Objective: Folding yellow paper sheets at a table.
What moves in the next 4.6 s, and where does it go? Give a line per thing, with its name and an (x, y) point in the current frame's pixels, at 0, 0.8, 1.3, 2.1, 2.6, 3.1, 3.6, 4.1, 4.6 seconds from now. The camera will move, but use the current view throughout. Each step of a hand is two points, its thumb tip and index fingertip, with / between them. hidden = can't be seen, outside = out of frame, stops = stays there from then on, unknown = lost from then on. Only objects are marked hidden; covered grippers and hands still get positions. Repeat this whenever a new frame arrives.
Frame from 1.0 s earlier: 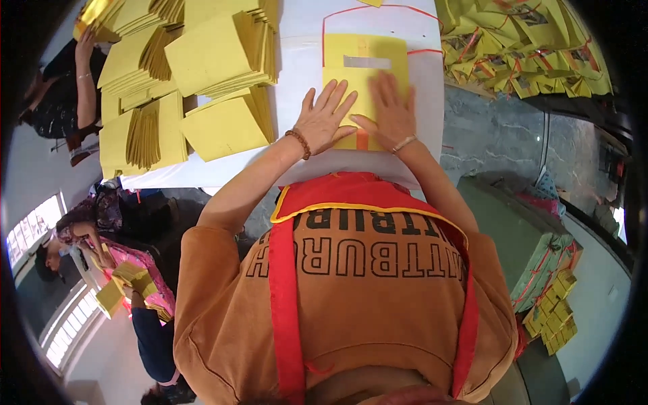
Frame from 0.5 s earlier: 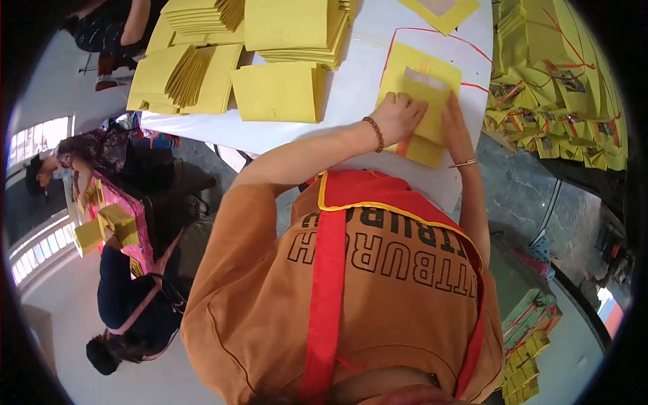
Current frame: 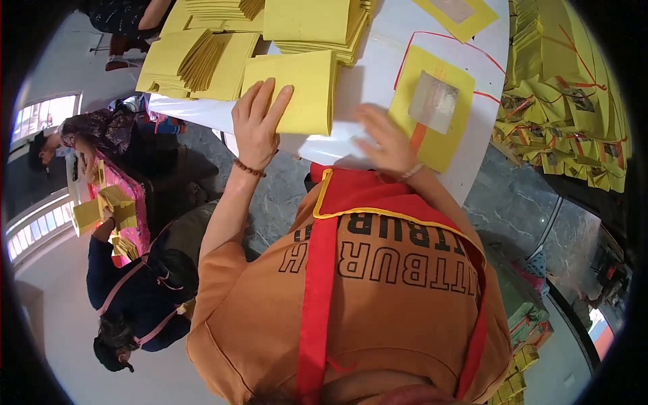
folded yellow paper sheets: (291, 91) (298, 87) (303, 85) stops
left hand: (274, 112)/(290, 86) (298, 119)/(310, 87) (297, 113)/(307, 90) (350, 115)/(353, 102) (390, 143)/(395, 135) (394, 123)/(391, 121) (390, 119)/(386, 121) (389, 116)/(386, 121) (394, 143)/(416, 145)
right hand: (364, 135)/(360, 114) (334, 122)/(329, 109) (325, 136)/(318, 112) (428, 135)/(427, 123) (441, 126)/(433, 122) (463, 124)/(437, 127) (462, 126)/(437, 124) (437, 144)/(434, 122) (433, 143)/(431, 134)

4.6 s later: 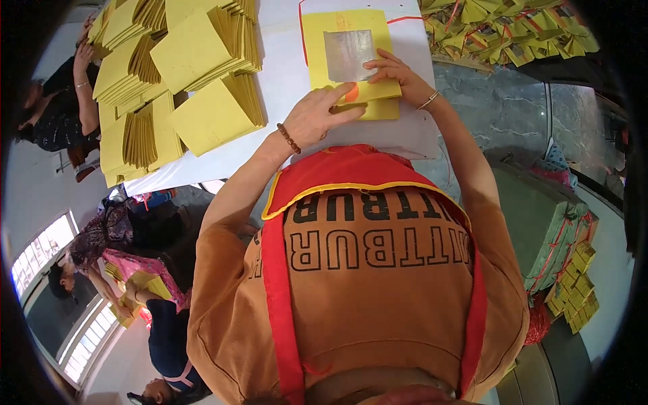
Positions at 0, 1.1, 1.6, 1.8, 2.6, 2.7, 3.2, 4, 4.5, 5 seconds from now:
yellow paper sheets with silver foil: (350, 62) (348, 61) (348, 61) (349, 60) (350, 60) (350, 61) (350, 59) (354, 99) (357, 81) (354, 82)
left hand: (336, 115)/(356, 105) (335, 114)/(346, 98) (337, 121)/(346, 103) (335, 112)/(337, 105) (327, 102)/(328, 99) (327, 102)/(327, 100) (331, 100)/(319, 69) (320, 123)/(332, 108) (324, 97)/(320, 94) (322, 92)/(307, 78)
right hand: (378, 92)/(371, 85) (380, 74)/(371, 61) (380, 75)/(370, 64) (380, 74)/(371, 63) (390, 77)/(370, 68) (389, 77)/(370, 66) (378, 83)/(373, 56) (384, 121)/(377, 110) (381, 108)/(383, 86) (379, 99)/(384, 74)

